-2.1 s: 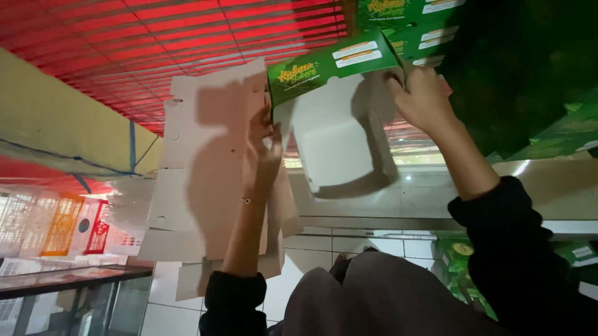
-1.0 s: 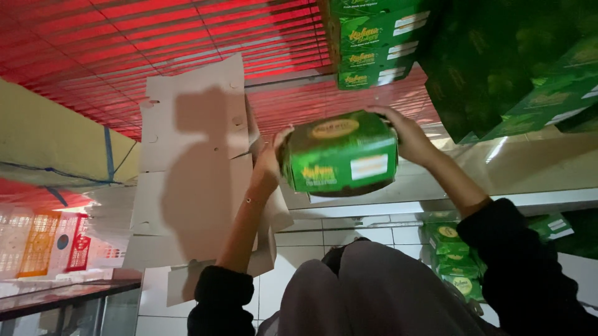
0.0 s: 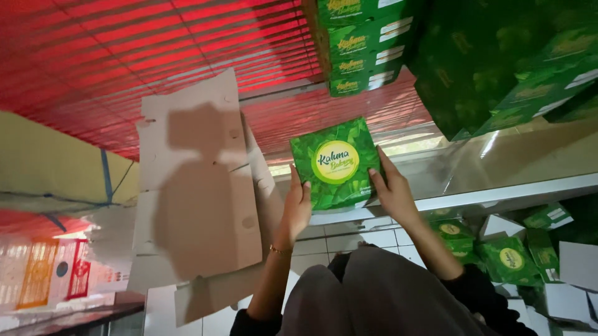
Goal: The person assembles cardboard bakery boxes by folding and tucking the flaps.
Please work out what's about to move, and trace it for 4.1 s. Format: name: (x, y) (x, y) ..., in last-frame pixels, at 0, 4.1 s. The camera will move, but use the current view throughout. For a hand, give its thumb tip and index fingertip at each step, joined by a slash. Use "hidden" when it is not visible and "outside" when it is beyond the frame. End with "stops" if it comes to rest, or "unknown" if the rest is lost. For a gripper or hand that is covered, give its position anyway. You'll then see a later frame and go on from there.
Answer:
left hand: (308, 182)/(291, 163) (234, 173)/(204, 131)
right hand: (373, 170)/(380, 148) (596, 21)/outside

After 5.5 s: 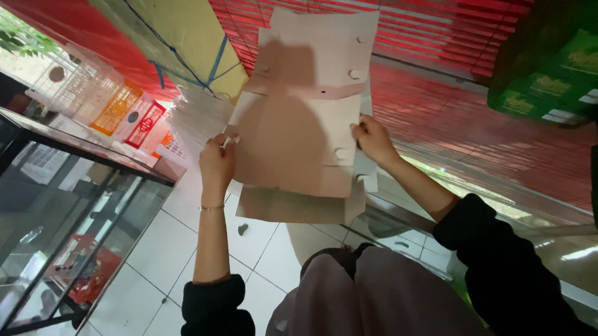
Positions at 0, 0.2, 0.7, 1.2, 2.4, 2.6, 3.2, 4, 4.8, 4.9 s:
die-cut cardboard box blank: (304, 110) (300, 133) (360, 135) (393, 127) (393, 123) (395, 123) (398, 120) (399, 118) (392, 122) (390, 121)
left hand: (230, 145)/(232, 137) (223, 152)/(229, 145) (291, 202)/(290, 195) (338, 195)/(333, 190) (358, 188)/(356, 190) (367, 191)/(366, 191) (377, 188)/(373, 192) (380, 190)/(374, 193) (382, 200)/(370, 196) (381, 198)/(372, 196)
right hand: (352, 127)/(354, 129) (365, 118)/(368, 126) (444, 118)/(444, 128) (467, 147)/(471, 142) (390, 197)/(397, 187) (387, 193)/(392, 180) (392, 197)/(390, 181) (392, 200)/(393, 179) (384, 190)/(381, 185) (381, 189)/(376, 185)

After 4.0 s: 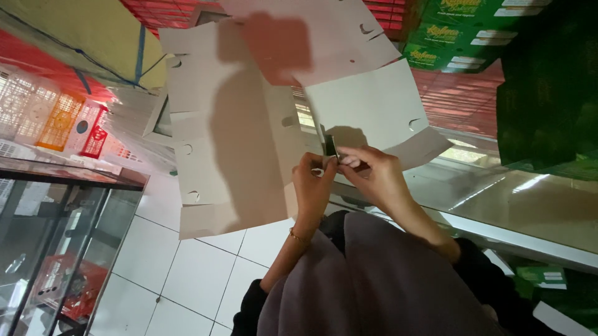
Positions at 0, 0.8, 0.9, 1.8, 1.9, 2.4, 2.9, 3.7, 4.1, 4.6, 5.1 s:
die-cut cardboard box blank: (336, 79) (334, 85) (332, 85) (303, 81) (302, 82) (299, 86) (292, 89) (295, 90) (297, 89) (298, 91) (304, 94)
left hand: (332, 159)/(327, 163) (335, 169)/(323, 167) (334, 167)/(325, 167) (307, 156)/(294, 142) (342, 164)/(329, 144) (349, 160)/(342, 161) (337, 158)/(330, 148) (335, 165)/(329, 148) (340, 164)/(337, 148) (344, 164)/(340, 145) (349, 170)/(343, 151)
right hand: (343, 167)/(340, 146) (339, 157)/(335, 153) (337, 157)/(332, 153) (389, 129)/(387, 129) (383, 130)/(382, 131) (373, 134)/(372, 139) (351, 143)/(351, 150) (349, 145)/(350, 152) (350, 143)/(355, 153) (351, 145)/(350, 151) (356, 142)/(363, 154)

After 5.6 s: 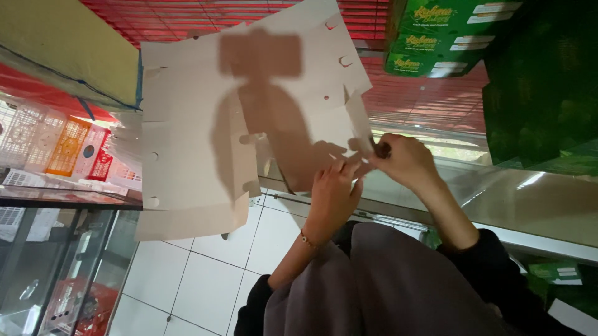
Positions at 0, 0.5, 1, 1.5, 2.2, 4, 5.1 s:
die-cut cardboard box blank: (304, 105) (325, 110) (324, 112) (322, 113) (324, 112) (338, 114) (332, 109)
left hand: (359, 181)/(355, 163) (302, 145)/(286, 137) (294, 157)/(287, 148) (291, 161)/(283, 148) (301, 161)/(289, 144) (283, 126)/(279, 113) (298, 142)/(285, 127)
right hand: (365, 158)/(383, 155) (399, 158)/(417, 158) (403, 160)/(415, 157) (410, 153)/(419, 150) (407, 113)/(407, 111) outside (261, 100)/(275, 91)

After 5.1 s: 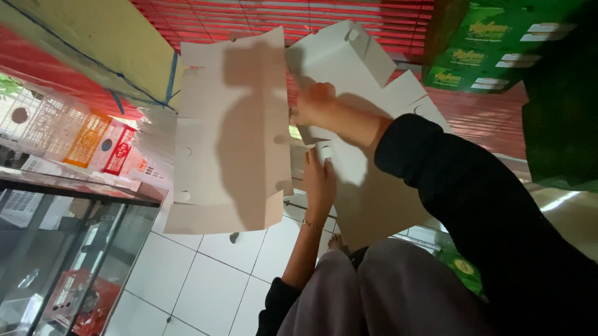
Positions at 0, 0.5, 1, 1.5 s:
die-cut cardboard box blank: (364, 131) (363, 132) (362, 130) (371, 114)
left hand: (328, 161)/(316, 145) (322, 166)/(314, 148) (321, 157)/(311, 142) (328, 140)/(316, 131)
right hand: (293, 115)/(307, 107) (324, 110)/(325, 97) (336, 127)/(329, 118) (349, 139)/(341, 131)

